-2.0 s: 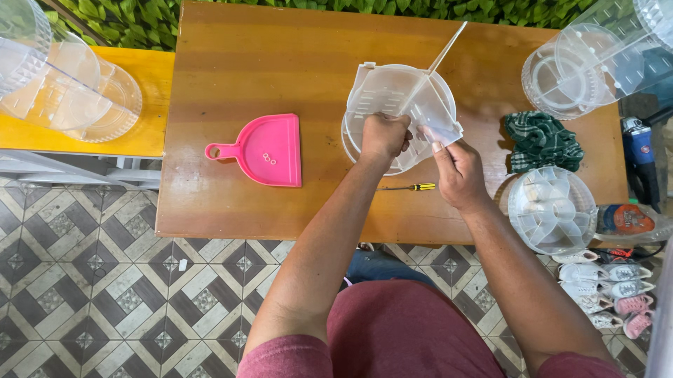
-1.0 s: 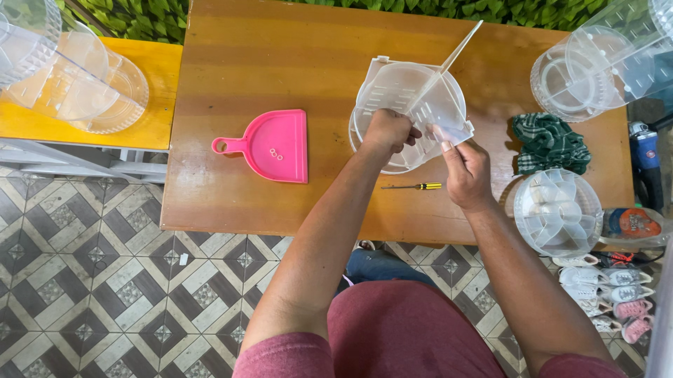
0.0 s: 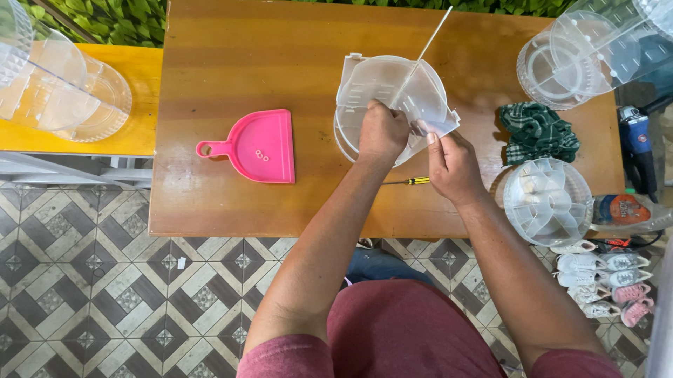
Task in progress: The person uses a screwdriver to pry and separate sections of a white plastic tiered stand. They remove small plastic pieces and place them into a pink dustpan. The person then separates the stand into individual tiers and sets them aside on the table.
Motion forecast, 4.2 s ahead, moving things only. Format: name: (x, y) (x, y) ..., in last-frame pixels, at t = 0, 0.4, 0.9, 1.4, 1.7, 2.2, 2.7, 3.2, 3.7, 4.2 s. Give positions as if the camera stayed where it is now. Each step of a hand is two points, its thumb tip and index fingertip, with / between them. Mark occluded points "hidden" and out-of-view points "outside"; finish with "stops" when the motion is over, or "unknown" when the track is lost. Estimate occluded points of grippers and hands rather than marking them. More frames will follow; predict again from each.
left hand: (398, 111)/(388, 117) (388, 120)/(395, 124) (395, 128)/(401, 137) (359, 133)/(360, 137) (338, 147)/(340, 149) (272, 156)/(272, 154) (267, 169)/(257, 162) (270, 177)/(253, 165) (324, 136)/(310, 121) (346, 119)/(333, 99)
right hand: (432, 134)/(421, 124) (433, 135)/(419, 125) (430, 138)/(420, 127) (441, 145)/(439, 123) (429, 164)/(425, 155) (303, 150)/(297, 144) (276, 162)/(274, 156) (281, 162)/(278, 152) (430, 165)/(421, 155) (440, 111)/(432, 116)

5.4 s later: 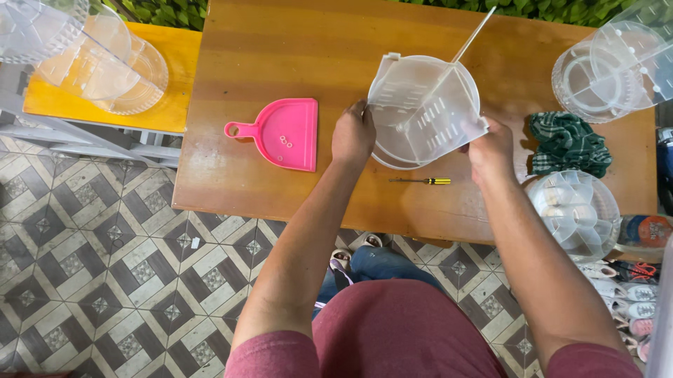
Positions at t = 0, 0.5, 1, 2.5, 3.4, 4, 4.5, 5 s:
clear plastic tiered stand with divider panels: (425, 108) (428, 96) (429, 99) (448, 101) (446, 94) stops
clear curved plastic shelf tray: hidden (386, 89) (386, 91) (419, 79) (408, 83) (407, 84) (406, 84) (403, 89)
left hand: (368, 109)/(366, 101) (385, 137)/(379, 137) (379, 126)/(375, 127) (389, 95)/(379, 87) (410, 140)/(401, 125) (405, 132)/(402, 123) (399, 126)/(399, 127) (405, 136)/(405, 140)
right hand: (463, 120)/(459, 123) (479, 77)/(472, 78) (444, 151)/(435, 152) (466, 146)/(456, 147) (479, 95)/(472, 96) (452, 142)/(440, 146) (446, 143)/(440, 144) (453, 139)/(447, 140)

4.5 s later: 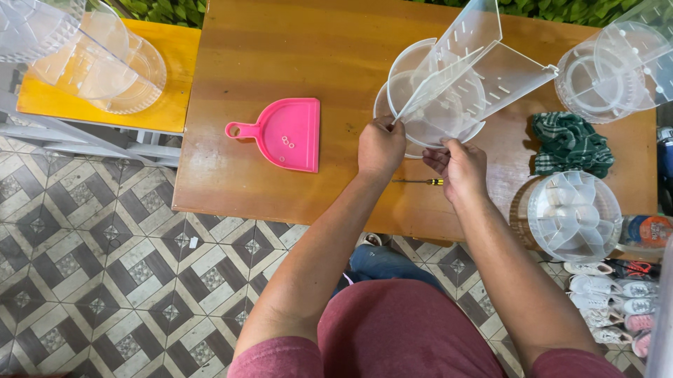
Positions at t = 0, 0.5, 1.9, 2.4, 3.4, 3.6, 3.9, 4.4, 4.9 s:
clear curved plastic shelf tray: (407, 80) (404, 85) (417, 93) (415, 94) (415, 96) (415, 96) (413, 96) (415, 99) (410, 96)
left hand: (400, 122)/(400, 123) (406, 132)/(405, 137) (427, 129)/(430, 136) (427, 130)/(431, 138) (430, 131)/(433, 139) (432, 130)/(436, 139) (433, 132)/(439, 140) (434, 127)/(436, 131) (428, 126)/(433, 131)
right hand: (447, 139)/(441, 141) (454, 135)/(448, 136) (437, 142)/(442, 149) (440, 145)/(439, 148) (445, 142)/(440, 139) (448, 141)/(443, 132) stops

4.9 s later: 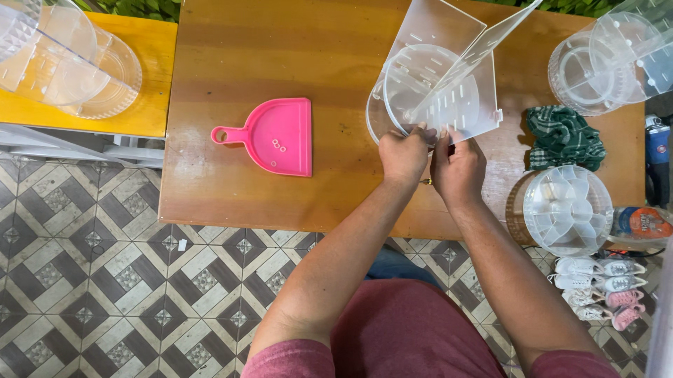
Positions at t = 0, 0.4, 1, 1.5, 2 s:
clear plastic tiered stand with divider panels: (440, 85) (443, 85) (443, 85) (440, 85) (426, 94)
clear curved plastic shelf tray: (404, 96) (407, 98) (400, 105) (398, 110) (363, 128)
left hand: (423, 126)/(428, 130) (427, 127)/(432, 132) (419, 126)/(423, 130) (416, 134)/(420, 137) (375, 149)/(380, 152)
right hand: (442, 133)/(442, 129) (444, 129)/(445, 95) (446, 125)/(443, 104) (439, 129)/(440, 107) (437, 162)/(448, 147)

